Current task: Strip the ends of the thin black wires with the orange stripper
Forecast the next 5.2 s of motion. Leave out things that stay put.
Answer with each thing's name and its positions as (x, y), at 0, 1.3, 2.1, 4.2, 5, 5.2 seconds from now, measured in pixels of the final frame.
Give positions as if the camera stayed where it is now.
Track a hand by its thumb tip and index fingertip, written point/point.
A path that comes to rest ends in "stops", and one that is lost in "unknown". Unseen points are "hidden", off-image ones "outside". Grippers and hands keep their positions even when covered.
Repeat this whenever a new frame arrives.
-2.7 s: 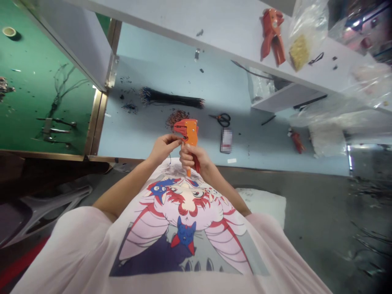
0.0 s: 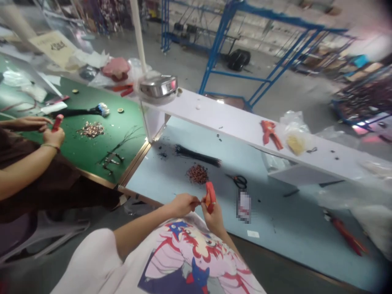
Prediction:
thin black wire: (197, 203) (198, 198) (200, 199) (193, 197) (191, 184) (190, 187)
left hand: (197, 204)/(199, 209) (204, 203)/(201, 202) (203, 202)/(199, 201) (201, 203)/(199, 198) (192, 185)/(193, 188) (194, 187)/(194, 190)
right hand: (202, 202)/(202, 201) (204, 205)/(207, 202) (213, 199)/(214, 199) (208, 198)/(209, 196) (212, 212)/(209, 196) (210, 213)/(206, 198)

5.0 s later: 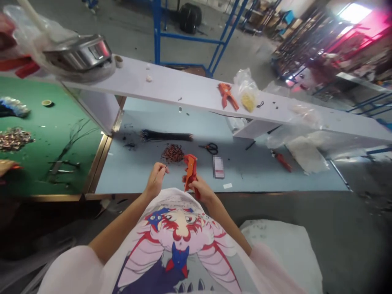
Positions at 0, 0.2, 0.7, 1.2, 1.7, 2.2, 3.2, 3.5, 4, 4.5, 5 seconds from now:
thin black wire: (164, 167) (162, 170) (157, 171) (158, 171) (159, 171) (160, 171) stops
right hand: (190, 185)/(185, 172) (187, 187)/(182, 175) (185, 187)/(179, 180) (183, 188)/(181, 185) (184, 189)/(181, 186) (181, 187)/(185, 193) (187, 189)/(183, 183) (187, 193)/(182, 186) (185, 192)/(180, 187) (183, 189)/(181, 190) (184, 189)/(182, 191)

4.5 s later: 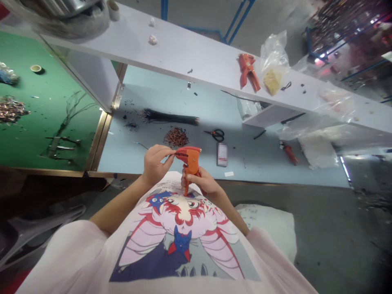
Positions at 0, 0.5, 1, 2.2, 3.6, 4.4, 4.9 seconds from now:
orange wire stripper: (192, 161) (192, 162) (193, 162) (192, 162) (225, 146) (197, 147) (205, 150)
left hand: (174, 154)/(176, 154) (174, 155)/(176, 155) (175, 156)/(177, 156) (173, 156)/(176, 158) (165, 157)/(166, 156) (167, 155)/(166, 156) (174, 163)/(175, 163)
right hand: (186, 176)/(183, 176) (187, 177)/(185, 178) (189, 178)/(185, 179) (185, 175)/(189, 183) (202, 154)/(206, 152) (186, 161)/(187, 156) (185, 169)/(187, 159)

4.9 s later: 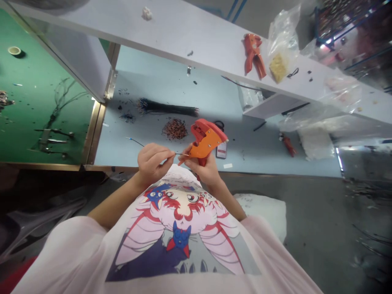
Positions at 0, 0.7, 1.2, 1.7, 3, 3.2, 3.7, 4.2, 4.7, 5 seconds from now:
orange wire stripper: (206, 142) (213, 137) (192, 151) (190, 151) (190, 152) (190, 153) (190, 152) (189, 150) stops
thin black wire: (160, 153) (165, 151) (163, 145) (161, 145) (163, 145) (162, 146) (160, 146) (177, 153) (179, 158) (179, 157)
left hand: (173, 156)/(174, 156) (171, 151)/(171, 153) (170, 146)/(169, 144) (169, 145)/(168, 144) (167, 146)/(169, 146) (167, 147)/(169, 147) (164, 147)/(166, 147) (177, 155)/(178, 155) stops
right hand: (185, 162)/(187, 152) (192, 150)/(195, 147) (194, 164)/(185, 162) (192, 166)/(183, 164) (187, 173)/(181, 167) (185, 175)/(180, 167) (185, 172)/(180, 165) (190, 170)/(181, 166) (189, 165)/(185, 166) (190, 163)/(185, 166)

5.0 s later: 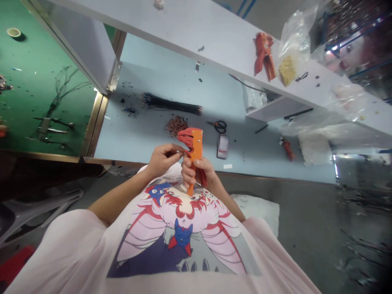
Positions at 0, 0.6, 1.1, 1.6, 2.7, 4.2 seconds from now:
orange wire stripper: (195, 146) (195, 145) (202, 143) (209, 154) (209, 157) (194, 153)
thin black wire: (183, 154) (181, 153) (153, 146) (175, 141) (169, 138) (170, 144)
left hand: (183, 153)/(184, 153) (183, 154)/(184, 153) (162, 146)/(163, 146) (182, 142)/(181, 143) (179, 131)/(179, 132) (174, 146)/(177, 145)
right hand: (195, 161)/(189, 164) (194, 157)/(192, 167) (199, 146)/(198, 146) (206, 153)/(206, 153) (202, 158)/(203, 159) (188, 168)/(184, 167)

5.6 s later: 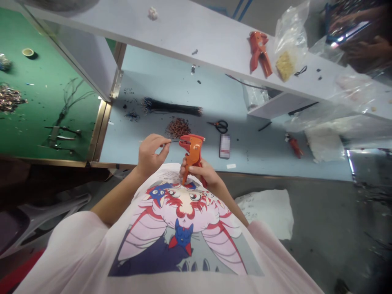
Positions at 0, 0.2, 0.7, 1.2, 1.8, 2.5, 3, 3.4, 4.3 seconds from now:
orange wire stripper: (194, 151) (194, 151) (193, 152) (192, 153) (193, 153) (191, 153) (195, 153) (198, 156) (194, 160)
thin black wire: (167, 142) (166, 142) (167, 143) (168, 144) (168, 145) (168, 145) (167, 145) (165, 144) (156, 148)
right hand: (189, 169)/(185, 164) (189, 169)/(184, 164) (188, 171)/(183, 166) (186, 171)/(183, 167) (184, 169)/(185, 172) (184, 166)/(187, 172) (192, 169)/(185, 163) (197, 179)/(186, 161) (188, 182)/(183, 174)

